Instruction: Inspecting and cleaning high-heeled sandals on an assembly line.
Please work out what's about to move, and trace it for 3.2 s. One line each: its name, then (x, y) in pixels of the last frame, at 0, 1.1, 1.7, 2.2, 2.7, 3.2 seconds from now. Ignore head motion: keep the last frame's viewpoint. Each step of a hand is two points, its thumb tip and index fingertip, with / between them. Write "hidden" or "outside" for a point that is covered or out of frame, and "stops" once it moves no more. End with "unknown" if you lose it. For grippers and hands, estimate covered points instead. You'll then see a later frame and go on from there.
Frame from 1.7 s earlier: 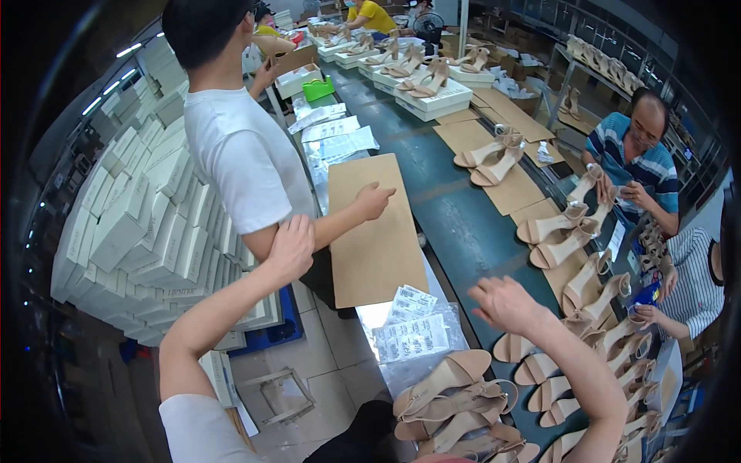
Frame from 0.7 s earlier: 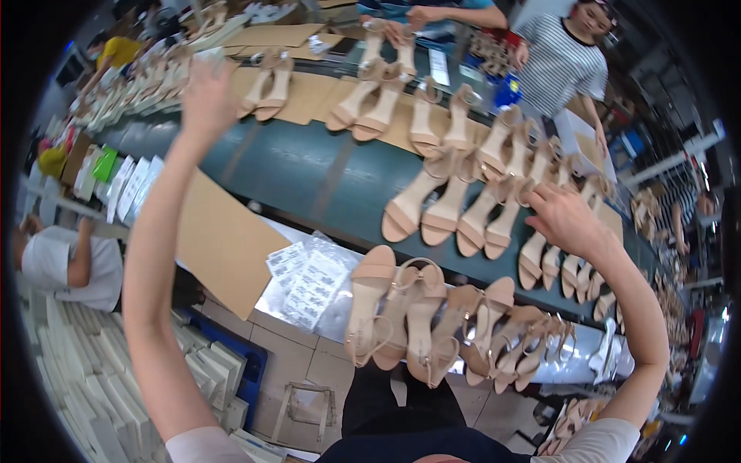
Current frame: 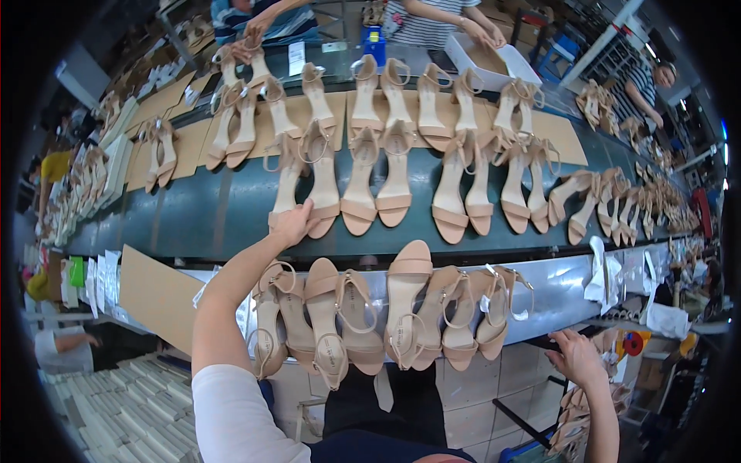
beige high-heeled sandal: (286, 189) (576, 310) (549, 300) stops
beige high-heeled sandal: (323, 185) (582, 357) (540, 300) (545, 298) stops
left hand: (319, 223)/(311, 206) (553, 339)/(563, 324) (523, 311)/(518, 299) (539, 327)/(533, 311) (538, 347)/(537, 321) (537, 341)/(536, 322)
right hand: (552, 355)/(556, 339) (606, 317)/(580, 309) (559, 314)/(550, 317) (562, 321)/(566, 311) (555, 340)/(551, 320) (555, 339)/(553, 318)

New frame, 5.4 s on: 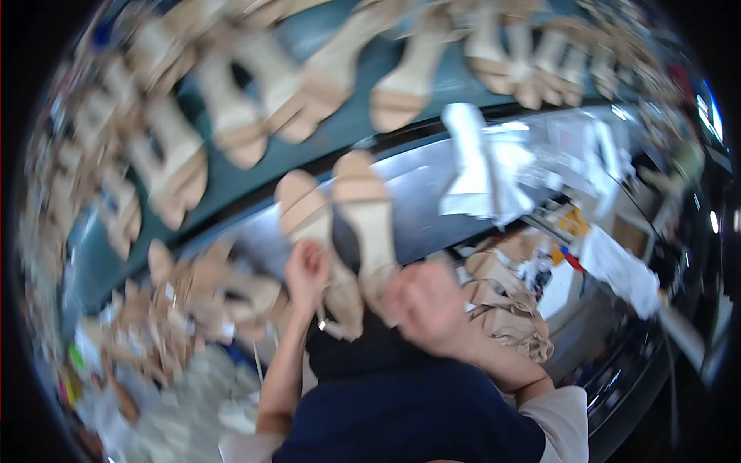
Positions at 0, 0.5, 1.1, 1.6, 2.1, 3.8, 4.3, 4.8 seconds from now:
beige high-heeled sandal: (370, 231) (371, 227) (669, 82) (648, 124) (628, 138) hidden hidden hidden
beige high-heeled sandal: (313, 241) (317, 235) (647, 73) (630, 123) (616, 134) hidden hidden hidden
beige high-heeled sandal: (113, 222) (113, 222) (113, 222) (113, 222) (113, 222) (113, 222) (107, 227) (102, 244)
beige high-heeled sandal: (127, 206) (127, 206) (127, 206) (127, 206) (127, 206) (127, 206) (127, 187) (121, 205)
left hand: (327, 254)/(322, 250) (309, 255)/(303, 246) (343, 237)/(298, 209) (346, 264)/(278, 232) (341, 270)/(268, 237) (99, 237)/(98, 228) (95, 174)/(90, 205) (90, 191)/(89, 195)
right hand: (387, 297)/(395, 282) (344, 325)/(361, 302) (657, 114)/(658, 118) (645, 161)/(650, 162) (638, 182)/(641, 173) unknown

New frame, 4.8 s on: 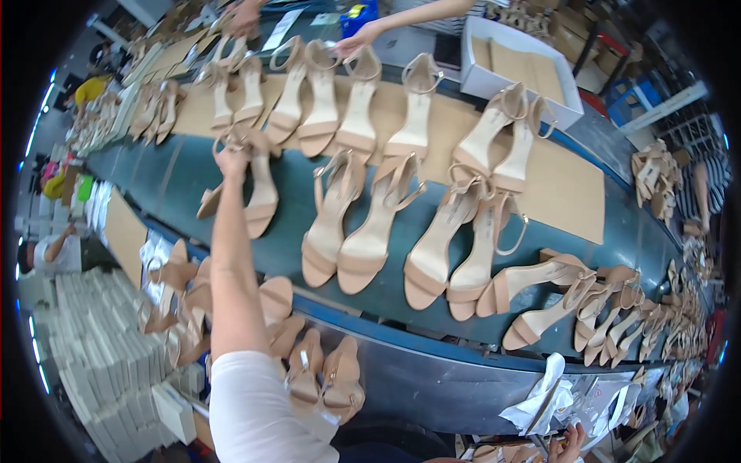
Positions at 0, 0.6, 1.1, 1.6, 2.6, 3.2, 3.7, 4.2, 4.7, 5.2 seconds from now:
beige high-heeled sandal: (215, 191) (155, 122) (470, 406) (467, 404) (468, 403) (465, 404) (470, 404) (469, 405) (468, 405) (477, 409)
beige high-heeled sandal: (262, 188) (196, 146) (442, 407) (439, 398) (442, 399) (442, 401) (449, 401) (455, 399) (484, 391) (484, 391)
left hand: (252, 145)/(246, 145) (147, 158)/(152, 147) (443, 431)/(456, 418) (423, 411)/(424, 385) (429, 422)/(428, 405) (439, 390)/(426, 386) (445, 400)/(459, 375) (442, 400)/(456, 386) (462, 384)/(484, 354) (474, 386)/(499, 360)
right hand: (555, 446)/(573, 429) (529, 414)/(536, 398) (466, 420)/(468, 403) (464, 421)/(479, 406) (452, 421)/(468, 413) (464, 394)/(472, 400) (451, 402)/(468, 379) (455, 402)/(471, 382) (453, 402)/(464, 385) (476, 412)/(486, 403)

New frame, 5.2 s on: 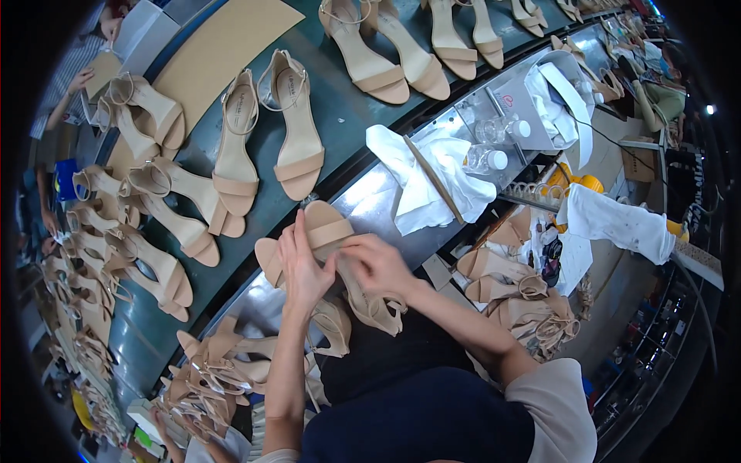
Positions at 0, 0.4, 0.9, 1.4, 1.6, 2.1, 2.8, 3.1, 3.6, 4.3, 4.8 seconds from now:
beige high-heeled sandal: (347, 264) (346, 273) (345, 315) (329, 324) (327, 324) (326, 324) (310, 371) (312, 387) (313, 388) (312, 382) (308, 372)
flat brown stick tool: (433, 179) (428, 173) (332, 241) stops
white cloth: (426, 176) (426, 176) (422, 184) (417, 173) (416, 173) (389, 184) stops
small white cloth: hidden hidden hidden (214, 387) (214, 387) (214, 387) (214, 387) (214, 387) (214, 387) (214, 387) (206, 279)
small clear glue bottle: hidden hidden hidden hidden hidden (456, 191) (360, 379) (288, 405) (287, 408) (291, 412) (277, 271)
left hand: (322, 250)/(301, 211) (309, 219)/(312, 225) (303, 287)/(296, 268) (275, 300)/(264, 280) (284, 301)/(268, 282) (283, 306)/(273, 286) (280, 357)/(258, 351) (282, 362)/(265, 357) (283, 361)/(270, 352) (287, 357)/(269, 348) (278, 353)/(257, 341)
right hand: (357, 264)/(350, 250) (439, 212)/(450, 198) (443, 200)/(467, 186) (442, 193)/(463, 185) (431, 209)/(440, 199) (452, 197)/(458, 188) (416, 366)/(368, 362) (365, 406)/(307, 406) (363, 423)/(303, 408) (375, 425)/(321, 416) (345, 309)/(292, 304)

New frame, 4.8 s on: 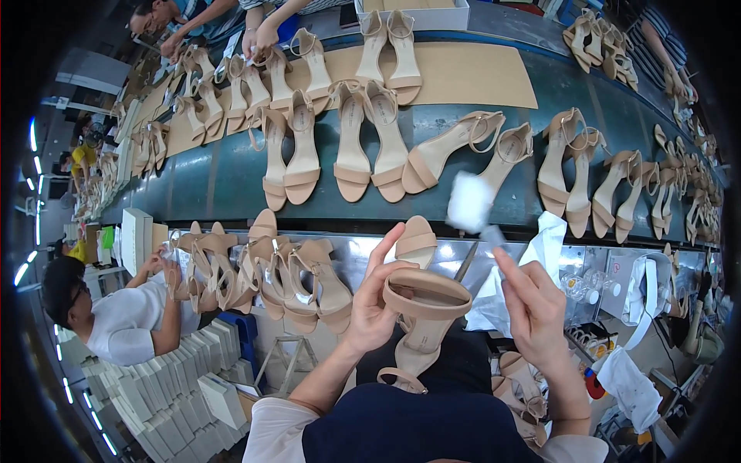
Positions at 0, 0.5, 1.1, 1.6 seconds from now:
beige high-heeled sandal: (424, 321) (426, 322) (436, 331) (409, 305)
small white cloth: (469, 203) (489, 304) hidden hidden
small clear glue bottle: (494, 241) (510, 276) hidden hidden
left hand: (410, 292)/(413, 270) (416, 292)/(420, 270) (433, 310)/(442, 281) (402, 280)/(403, 250)
right hand: (502, 295)/(493, 264) (507, 307)/(502, 286) (443, 334)/(429, 307) (517, 329)/(550, 317)

